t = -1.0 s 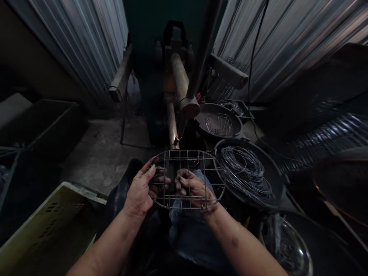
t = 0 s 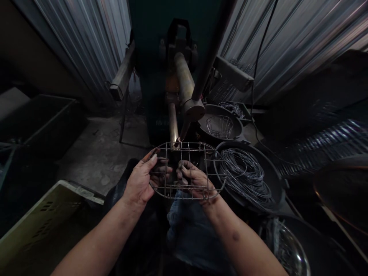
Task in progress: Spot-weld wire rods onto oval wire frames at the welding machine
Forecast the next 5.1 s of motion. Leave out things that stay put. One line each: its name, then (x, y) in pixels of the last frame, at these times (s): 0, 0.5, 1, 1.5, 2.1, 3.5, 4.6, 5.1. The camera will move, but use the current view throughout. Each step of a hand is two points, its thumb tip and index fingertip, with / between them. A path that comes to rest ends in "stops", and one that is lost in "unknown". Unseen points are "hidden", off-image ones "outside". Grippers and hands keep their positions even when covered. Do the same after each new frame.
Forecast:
oval wire grid rack: (187, 170) (186, 169) (185, 168) (180, 196) (187, 196) (178, 169) (178, 169) (182, 173)
left hand: (158, 158)/(159, 151) (158, 156)/(160, 150) (159, 155)/(161, 149) (170, 183)/(166, 161) (153, 190)/(162, 182) (154, 149)/(155, 149) (158, 149)/(158, 147) (176, 159)/(160, 144)
right hand: (181, 169)/(180, 165) (181, 167)/(180, 164) (181, 166)/(181, 163) (216, 194)/(216, 186) (223, 192)/(223, 184) (202, 148)/(202, 145) (204, 151)/(206, 148) (207, 160)/(207, 158)

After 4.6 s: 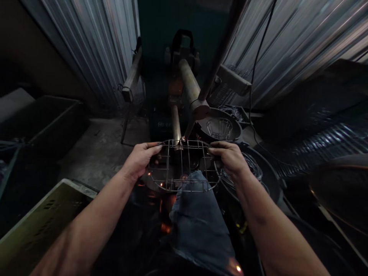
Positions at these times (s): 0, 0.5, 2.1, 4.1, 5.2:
oval wire grid rack: (183, 166) (186, 170) (179, 165) (182, 177) (186, 163)
left hand: (164, 147)/(164, 145) (181, 156)/(165, 143) (157, 151)/(155, 145) (181, 213)/(184, 202) (189, 194)/(191, 188)
right hand: (207, 149)/(208, 146) (209, 157)/(209, 155) (209, 162)/(212, 161) unknown

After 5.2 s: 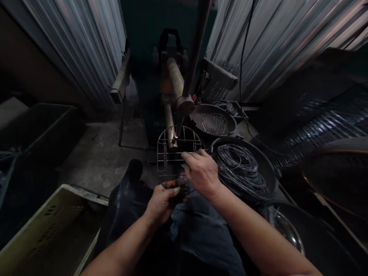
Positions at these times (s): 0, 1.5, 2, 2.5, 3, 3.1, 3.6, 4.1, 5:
oval wire grid rack: (179, 159) (176, 153) (171, 149) (173, 141) (172, 141) (172, 141) (172, 141) (173, 140) (178, 168)
straight wire rod: (175, 161) (172, 152) (169, 148) (172, 142) (172, 140) (172, 140) (172, 139) (175, 135) hidden
left hand: (182, 188)/(185, 182) (185, 183)/(188, 180) (181, 177)/(185, 174) (182, 169)/(186, 167) (182, 167)/(186, 163) (183, 166)/(186, 163) (183, 166)/(187, 163) (180, 160)/(184, 157) (161, 196)/(168, 199)
right hand: (187, 162)/(181, 156) (183, 160)/(177, 158) (178, 155)/(173, 154) (180, 148)/(174, 147) (179, 145)/(175, 145) (180, 145)/(175, 144) (179, 143)/(175, 143) (186, 137)/(182, 137) (202, 145)/(203, 136)

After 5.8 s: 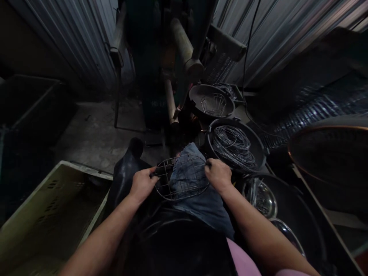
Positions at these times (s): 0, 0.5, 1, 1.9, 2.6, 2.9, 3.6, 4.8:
oval wire grid rack: (182, 178) (174, 174) (167, 178) (172, 179) (169, 181) (167, 178) (164, 181) (172, 188)
left hand: (157, 176)/(158, 168) (146, 171)/(146, 161) (138, 177)/(136, 164) (139, 179)/(141, 168) (137, 176)/(141, 165) (138, 174)/(142, 162) (141, 182)/(141, 168) (193, 188)/(201, 174)
right hand: (208, 165)/(206, 165) (202, 167)/(201, 166) (196, 171)/(195, 169) (197, 172)/(199, 173) (195, 182)/(194, 176) (189, 170)/(190, 163) (183, 178)/(190, 171) (199, 177)/(194, 173)

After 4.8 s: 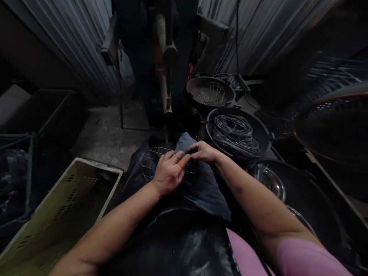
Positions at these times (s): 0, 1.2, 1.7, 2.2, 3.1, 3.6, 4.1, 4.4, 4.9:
oval wire grid rack: (164, 169) (112, 177) (108, 175) (110, 173) (183, 168) (187, 160) (186, 159) (202, 154) (195, 159)
oval wire frame with two crossbars: hidden (169, 171) (164, 119) (164, 112) (165, 100) stops
plain oval wire ring: hidden hidden hidden hidden hidden (233, 128) (253, 124) (282, 122) (200, 161)
left hand: (182, 168)/(190, 155) (100, 169)/(91, 157) (94, 167)/(82, 155) (97, 165)/(87, 151) (167, 159)/(159, 149) (171, 149)/(171, 143) (167, 158)/(169, 153) (172, 163)/(181, 159) (164, 155)/(167, 152)
right hand: (189, 158)/(185, 156) (188, 159)/(187, 159) (180, 117)/(178, 116) unknown

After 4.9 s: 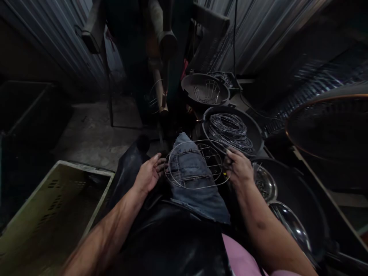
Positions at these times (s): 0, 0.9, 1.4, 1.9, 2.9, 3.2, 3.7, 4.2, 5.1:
oval wire grid rack: (194, 163) (187, 164) (189, 164) (190, 166) (189, 166) (189, 162) (189, 165) (188, 155) (177, 163)
plain oval wire ring: (199, 164) (190, 165) (189, 165) (190, 167) (189, 167) (189, 164) (189, 166) (188, 153) (177, 161)
left hand: (160, 159)/(163, 155) (167, 169)/(168, 159) (168, 172)/(167, 159) (169, 172)/(169, 160) (169, 154)/(172, 155) (168, 153)/(170, 153) (165, 155)/(171, 157) (164, 154)/(161, 142) (165, 148)/(164, 146)

